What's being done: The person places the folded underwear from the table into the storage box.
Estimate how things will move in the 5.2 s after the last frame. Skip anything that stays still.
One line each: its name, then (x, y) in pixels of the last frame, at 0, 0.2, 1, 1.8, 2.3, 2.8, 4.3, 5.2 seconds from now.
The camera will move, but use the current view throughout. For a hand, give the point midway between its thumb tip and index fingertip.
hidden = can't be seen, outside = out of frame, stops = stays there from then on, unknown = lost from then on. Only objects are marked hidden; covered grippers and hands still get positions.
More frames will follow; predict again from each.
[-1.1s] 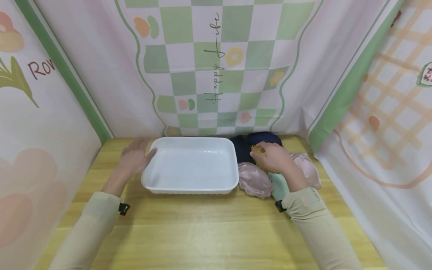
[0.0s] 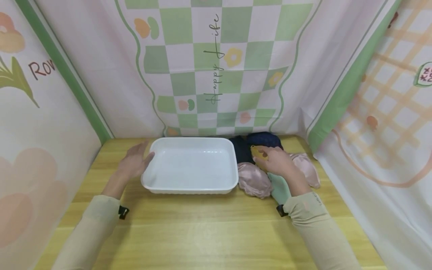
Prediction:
left hand: (159, 145) (159, 146) (158, 148) (160, 151) (160, 152) (161, 152) stops
right hand: (265, 153) (265, 154) (266, 158) (268, 161) (268, 164) (268, 164) (267, 170) (265, 175)

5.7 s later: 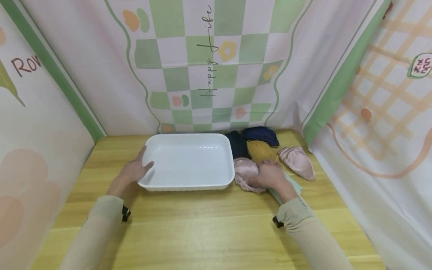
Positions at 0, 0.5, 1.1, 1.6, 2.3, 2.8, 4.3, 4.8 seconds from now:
mauve satin folded underwear: (250, 175) (250, 174) (250, 170) (252, 167) (247, 157) (237, 151) (209, 158) (204, 167)
right hand: (260, 173) (262, 174) (265, 173) (269, 169) (265, 159) (254, 154) (228, 161) (224, 168)

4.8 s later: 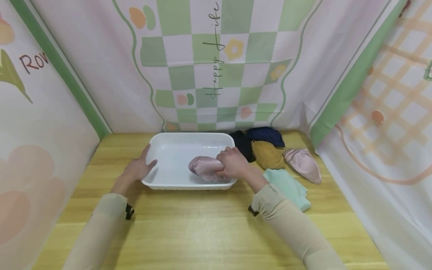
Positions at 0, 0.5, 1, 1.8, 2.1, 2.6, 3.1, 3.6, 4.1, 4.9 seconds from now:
right hand: (228, 168) (224, 174) (225, 167) (229, 156) (232, 155) (238, 154) (245, 153) (252, 153) (259, 153) (272, 155)

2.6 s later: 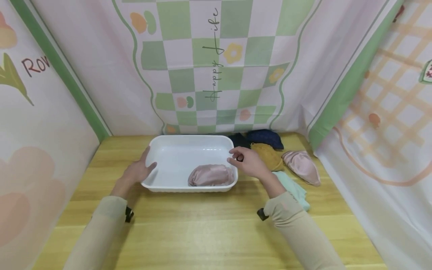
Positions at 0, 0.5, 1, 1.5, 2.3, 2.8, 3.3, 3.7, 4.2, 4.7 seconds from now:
right hand: (238, 156) (244, 155) (251, 155) (258, 155) (271, 157) (279, 159) (285, 162) (291, 166) (298, 170) (302, 176)

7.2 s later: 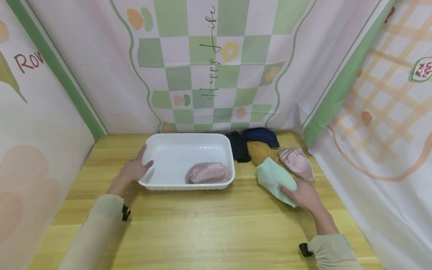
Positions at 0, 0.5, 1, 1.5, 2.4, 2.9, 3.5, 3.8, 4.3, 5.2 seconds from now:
mint green folded underwear: (278, 181) (276, 176) (272, 169) (267, 161) (257, 151) (254, 148) (249, 145) (247, 145) (244, 143) (235, 140)
right hand: (292, 183) (290, 177) (286, 171) (282, 165) (273, 157) (270, 153) (265, 150) (263, 150) (261, 147) (251, 145)

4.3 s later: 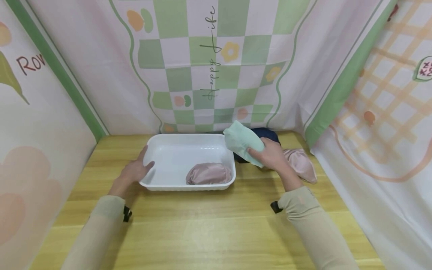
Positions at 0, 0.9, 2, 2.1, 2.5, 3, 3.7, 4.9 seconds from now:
mint green folded underwear: (245, 143) (236, 141) (221, 141) (219, 141) (215, 140) (212, 143) (205, 149) (206, 153)
right hand: (262, 148) (251, 146) (237, 143) (236, 142) (232, 141) (227, 142) (221, 145) (224, 146)

